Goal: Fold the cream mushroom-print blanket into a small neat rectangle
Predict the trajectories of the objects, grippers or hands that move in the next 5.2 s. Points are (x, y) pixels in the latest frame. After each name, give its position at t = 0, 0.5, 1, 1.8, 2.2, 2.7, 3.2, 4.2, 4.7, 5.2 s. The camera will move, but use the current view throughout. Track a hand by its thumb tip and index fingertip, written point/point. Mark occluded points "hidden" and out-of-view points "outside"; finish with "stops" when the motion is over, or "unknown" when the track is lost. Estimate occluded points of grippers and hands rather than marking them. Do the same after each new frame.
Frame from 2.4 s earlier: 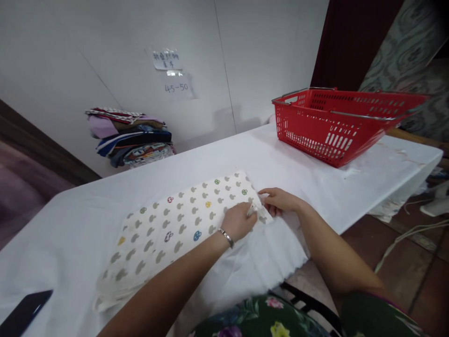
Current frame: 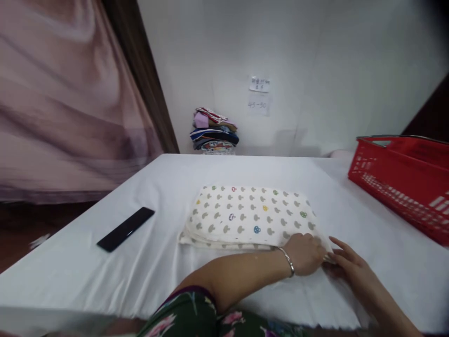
cream mushroom-print blanket: (251, 217) (254, 219) (253, 219) (249, 219) (247, 217) (247, 217) (249, 218) (252, 220) (252, 218) (246, 188)
left hand: (321, 259)/(318, 254) (235, 245)/(227, 240) (209, 207)/(210, 205) (223, 190)/(219, 184) (228, 201)/(225, 190) (220, 197)/(217, 188) (204, 193)/(199, 189) (210, 193)/(209, 196) (206, 188)/(203, 188) (209, 173)/(201, 171)

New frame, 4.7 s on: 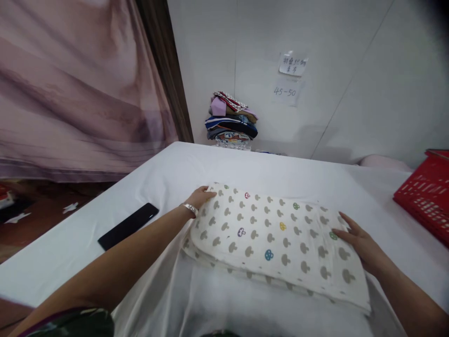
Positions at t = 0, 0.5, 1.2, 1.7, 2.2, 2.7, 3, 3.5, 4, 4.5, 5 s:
cream mushroom-print blanket: (267, 236) (262, 195) (260, 192) (261, 191) (265, 192) stops
left hand: (217, 192)/(214, 189) (222, 171)/(213, 167) (274, 218)/(278, 211) (325, 228)/(321, 222) (326, 226)/(323, 226) (329, 231)/(326, 228) (326, 225)/(322, 224) (328, 224)/(324, 229) (314, 226)/(316, 223) (287, 217)/(291, 216) (281, 214)/(285, 216)
right hand: (332, 226)/(340, 215) (316, 192)/(328, 189) (332, 216)/(335, 211) (337, 217)/(331, 212) (332, 227)/(329, 213) (332, 224)/(331, 212) (333, 227)/(331, 212) (333, 229)/(332, 211) (332, 229)/(330, 213) stops

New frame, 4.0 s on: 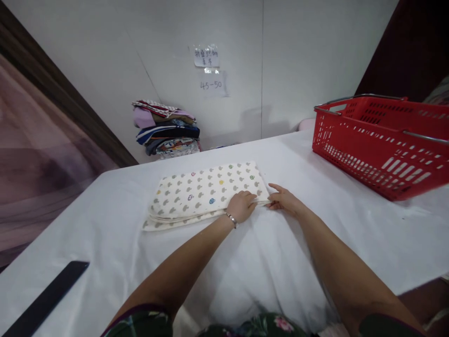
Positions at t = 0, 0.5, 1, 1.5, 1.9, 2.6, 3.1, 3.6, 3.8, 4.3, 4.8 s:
left hand: (255, 204)/(257, 199) (231, 206)/(237, 203) (226, 205)/(232, 205) (232, 208)/(233, 206) (232, 208)/(233, 206) (231, 210)/(230, 214) (225, 211)/(225, 211) (205, 214)/(207, 215) (201, 217)/(205, 217) (202, 221)/(205, 220) (191, 223)/(193, 223)

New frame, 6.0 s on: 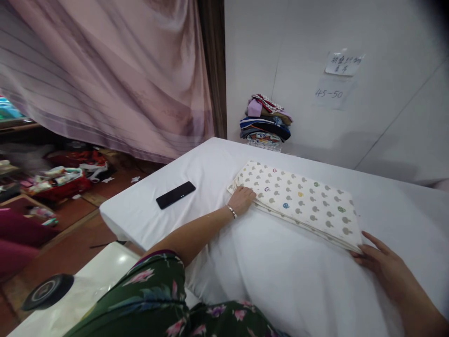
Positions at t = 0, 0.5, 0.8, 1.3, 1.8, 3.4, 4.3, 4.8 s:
cream mushroom-print blanket: (290, 197) (289, 196) (289, 196) (289, 197) (289, 194) (289, 210) (281, 212) (282, 213)
left hand: (251, 198)/(255, 198) (240, 194)/(243, 194) (235, 192)/(239, 192) (247, 195)/(253, 193) (251, 189)/(250, 187) (236, 204)/(226, 193) (256, 193)/(252, 181) (256, 193)/(253, 181)
right hand: (356, 247)/(361, 233) (355, 248)/(361, 233) (354, 248)/(359, 233) (354, 246)/(358, 232) (355, 244)/(358, 231) (387, 273)/(375, 251) (320, 210)/(326, 201) (336, 199)/(331, 198)

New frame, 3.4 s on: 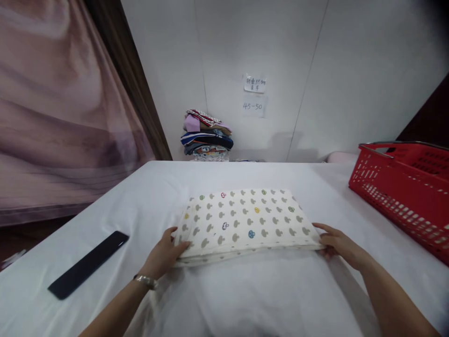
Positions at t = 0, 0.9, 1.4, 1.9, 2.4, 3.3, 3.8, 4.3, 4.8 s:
left hand: (188, 239)/(176, 229) (211, 214)/(205, 202) (211, 214)/(206, 202) (211, 215)/(205, 202) (211, 215)/(206, 203) (211, 214)/(205, 202) (214, 216)/(210, 203) (202, 195)/(198, 194) (201, 200)/(196, 196)
right hand: (320, 242)/(311, 226) (270, 207)/(272, 197) (278, 193)/(275, 193) (279, 188)/(278, 190) (278, 187)/(279, 180) (281, 191)/(285, 192) (285, 189)/(290, 186) (270, 196)/(270, 187) (268, 204)/(265, 196)

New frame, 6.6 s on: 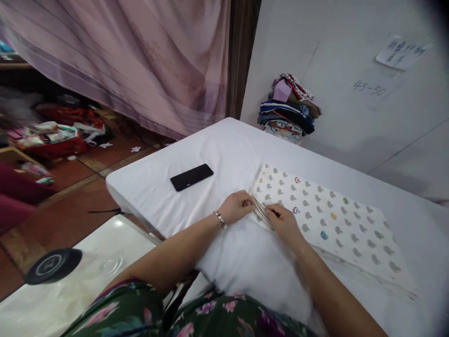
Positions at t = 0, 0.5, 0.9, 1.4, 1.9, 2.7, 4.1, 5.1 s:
cream mushroom-print blanket: (320, 220) (320, 220) (321, 222) (321, 223) (321, 223) (321, 223) (313, 219) (308, 217)
left hand: (254, 207)/(254, 207) (254, 210)/(253, 211) (253, 212)/(250, 211) (251, 211)/(254, 209) (251, 212)/(253, 212) (250, 209)/(245, 208) (255, 212)/(256, 212) (259, 221)/(258, 218)
right hand: (268, 210)/(263, 211) (261, 216)/(257, 214) (269, 210)/(266, 214) (258, 217)/(260, 218) (264, 211)/(263, 215) (265, 209)/(263, 212) (266, 178)/(272, 171) (256, 178)/(262, 173)

